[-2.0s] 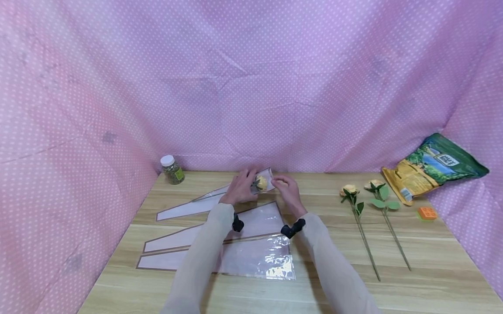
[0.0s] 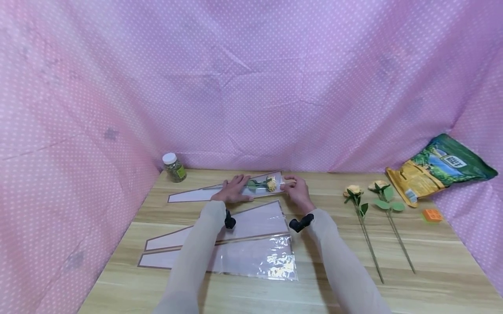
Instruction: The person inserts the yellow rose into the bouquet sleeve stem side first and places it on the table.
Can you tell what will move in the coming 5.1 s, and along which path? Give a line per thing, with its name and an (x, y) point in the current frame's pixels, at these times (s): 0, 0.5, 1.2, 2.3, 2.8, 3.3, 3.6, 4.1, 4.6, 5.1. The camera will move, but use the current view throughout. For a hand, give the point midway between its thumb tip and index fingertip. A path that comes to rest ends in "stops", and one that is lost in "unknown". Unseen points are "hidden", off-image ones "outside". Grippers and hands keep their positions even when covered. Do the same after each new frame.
clear tapered bouquet sleeve: (222, 190) (235, 190) stops
clear tapered bouquet sleeve: (239, 225) (239, 225) (239, 225) (239, 225) (217, 227) (218, 229) (218, 228) (216, 228) (218, 229) (220, 231)
left hand: (249, 187) (247, 186) (240, 186) (242, 235) (243, 235) (244, 236) (244, 236) (246, 236) (254, 234) (257, 236)
right hand: (282, 184) (284, 182) (296, 187) (287, 221) (285, 222) (283, 221) (280, 221) (279, 216) (281, 207) (283, 200)

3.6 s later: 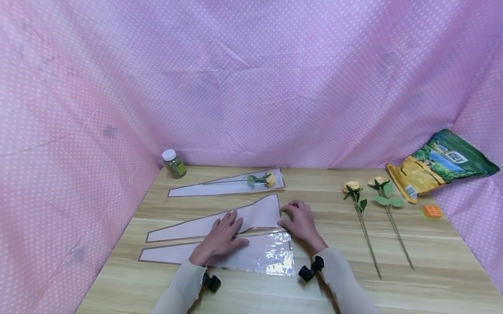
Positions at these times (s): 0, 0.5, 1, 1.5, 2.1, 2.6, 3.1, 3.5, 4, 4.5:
clear tapered bouquet sleeve: (211, 225) (208, 226) (210, 226) (211, 230) (214, 230) (209, 233) (204, 234) (201, 235) (206, 232) (207, 232)
left hand: (243, 232) (245, 232) (253, 230) (256, 232) (257, 223) (260, 211) (258, 212) (258, 213) (255, 218) (259, 220)
right hand: (279, 217) (278, 212) (279, 204) (281, 197) (281, 197) (278, 191) (269, 193) (268, 194) (266, 201) (260, 204)

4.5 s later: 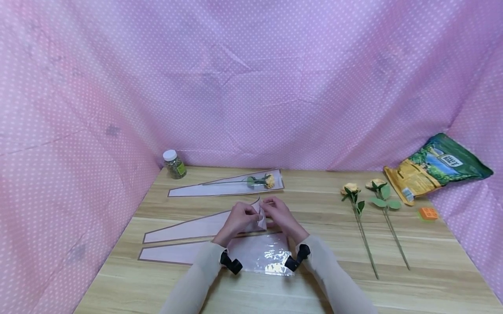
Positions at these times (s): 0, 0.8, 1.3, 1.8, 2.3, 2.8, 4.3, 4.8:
right hand: (259, 204) (260, 206) (259, 206) (260, 205) (265, 201) (273, 202) (276, 207) (288, 200)

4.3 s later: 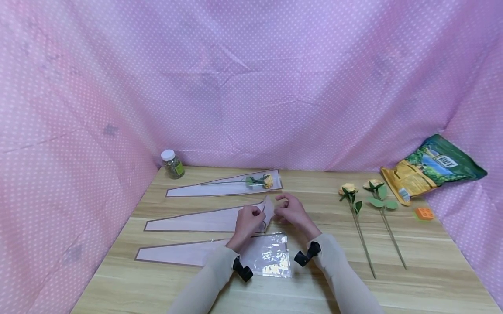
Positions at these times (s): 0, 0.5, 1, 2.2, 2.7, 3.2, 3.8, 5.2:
yellow rose: (356, 220) (356, 220) (356, 220) (356, 220) (357, 221) (357, 220) (357, 218) (362, 189)
right hand: (274, 207) (287, 201) (320, 200) (365, 221) (360, 228) (360, 229) (359, 224) (354, 194)

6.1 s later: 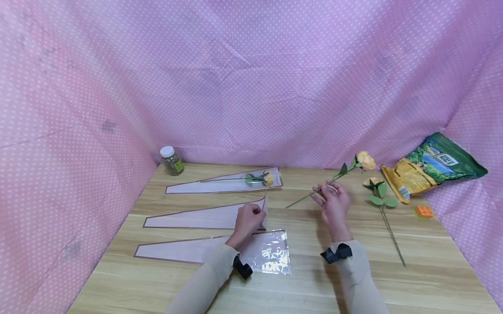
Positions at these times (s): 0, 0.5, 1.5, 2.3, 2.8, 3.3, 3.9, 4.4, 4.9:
yellow rose: (332, 181) (318, 183) (303, 186) (298, 192) (294, 195) (292, 196) (292, 197) stops
left hand: (263, 216) (264, 216) (264, 216) (267, 215) (269, 212) (272, 210) stops
right hand: (324, 184) (310, 185) (297, 188) (293, 194) (288, 197) (285, 198) (293, 196) (302, 195) (302, 196)

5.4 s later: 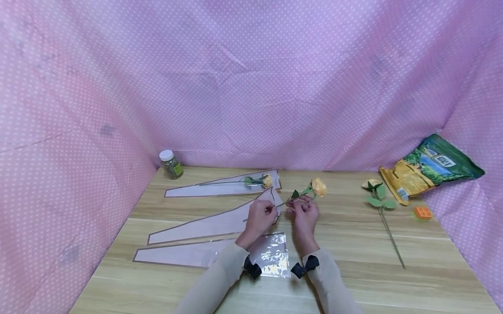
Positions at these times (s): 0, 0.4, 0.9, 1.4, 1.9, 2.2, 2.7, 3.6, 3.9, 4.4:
yellow rose: (288, 202) (283, 203) (277, 205) (278, 205) (280, 205) (279, 205) (275, 207) stops
right hand: (296, 200) (292, 201) (285, 203) (291, 201) (296, 198) (294, 199) (290, 200) (286, 201) (290, 200) (302, 195)

